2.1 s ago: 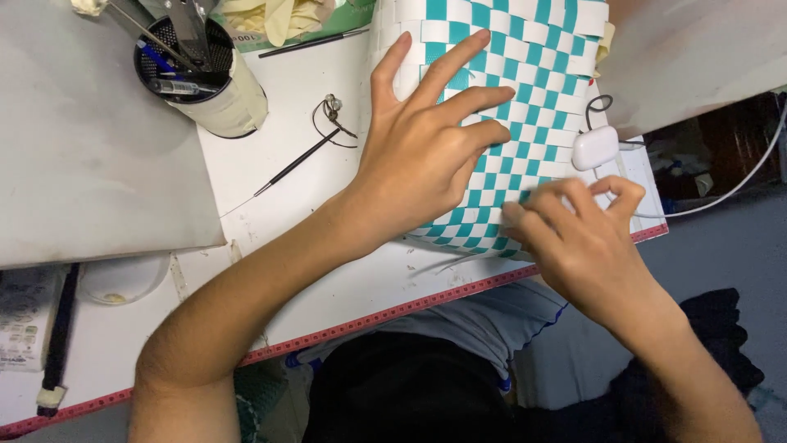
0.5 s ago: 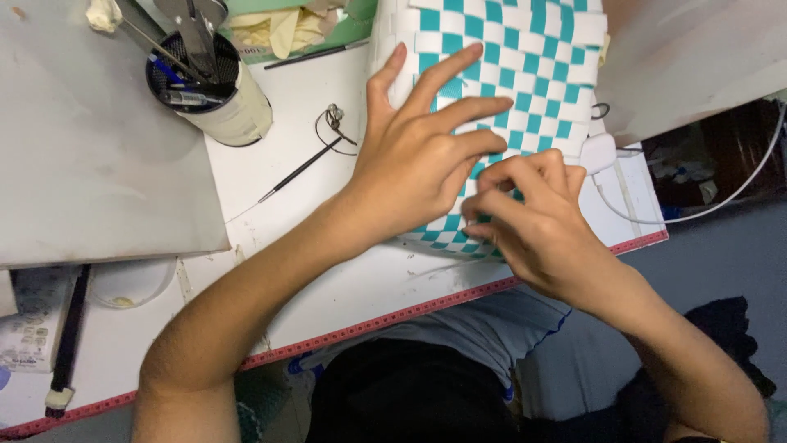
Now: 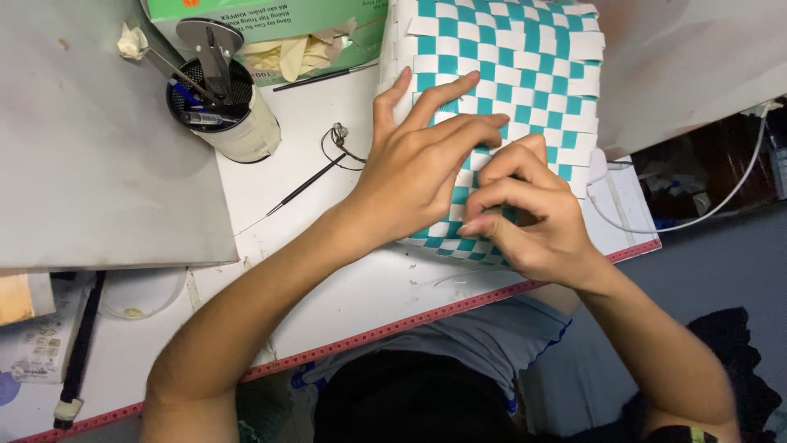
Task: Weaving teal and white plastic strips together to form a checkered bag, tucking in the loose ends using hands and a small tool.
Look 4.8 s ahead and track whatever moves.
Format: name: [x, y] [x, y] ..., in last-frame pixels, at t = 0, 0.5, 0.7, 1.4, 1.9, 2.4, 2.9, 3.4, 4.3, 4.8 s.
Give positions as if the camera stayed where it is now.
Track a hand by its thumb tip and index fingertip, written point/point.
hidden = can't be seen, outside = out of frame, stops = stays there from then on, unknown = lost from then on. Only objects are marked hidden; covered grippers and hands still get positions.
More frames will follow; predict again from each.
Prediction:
teal and white woven bag: [494, 128] [498, 129] [503, 130] [495, 132] [507, 128] [504, 137] [512, 136] [517, 150] [527, 164] [517, 166]
left hand: [446, 154]/[490, 149] [496, 239]/[482, 219] [491, 225]/[467, 222] [462, 226]/[430, 245] [437, 213]/[405, 224] [408, 219]/[384, 237] [412, 210]/[383, 225] [407, 209]/[396, 218] [403, 217]/[377, 237] [396, 206]/[353, 236]
right hand: [463, 215]/[466, 222] [475, 230]/[477, 223] [541, 212]/[542, 203] [563, 238]/[537, 221] [567, 230]/[549, 204] [532, 243]/[516, 227] [537, 230]/[513, 207] [529, 237]/[547, 262] [528, 270]/[515, 226] [560, 289]/[528, 277]

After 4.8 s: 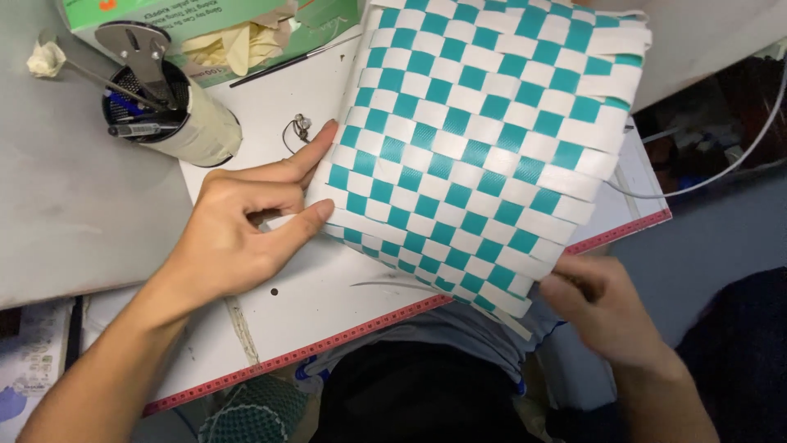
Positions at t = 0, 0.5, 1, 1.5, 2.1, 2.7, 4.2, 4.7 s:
teal and white woven bag: [475, 150] [482, 141] [480, 137] [477, 126] [479, 124] [484, 127] [479, 132] [474, 130]
left hand: [332, 211]/[288, 248] [345, 219]/[311, 247] [345, 209]/[302, 247] [347, 213]/[309, 249] [355, 215]/[316, 247] [357, 217]/[321, 244] [342, 225]/[316, 252] [404, 191]/[369, 159]
right hand: [537, 282]/[507, 268] [516, 249]/[552, 289] [519, 300]/[510, 271] [532, 269]/[515, 246] [538, 233]/[542, 272] [533, 236]/[534, 270] [544, 254]/[536, 278] [536, 254]/[541, 288]

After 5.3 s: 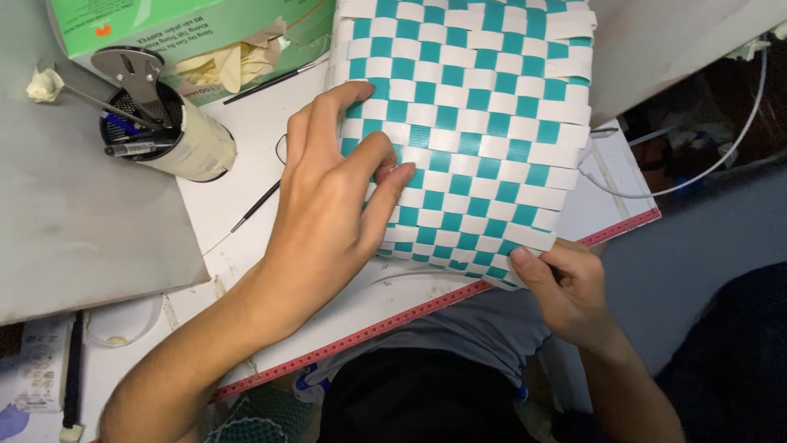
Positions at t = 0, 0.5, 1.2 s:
left hand: [405, 164]/[381, 179] [400, 162]/[386, 182] [387, 172]/[370, 188]
right hand: [516, 255]/[507, 269] [518, 250]/[497, 228] [528, 212]/[504, 227]

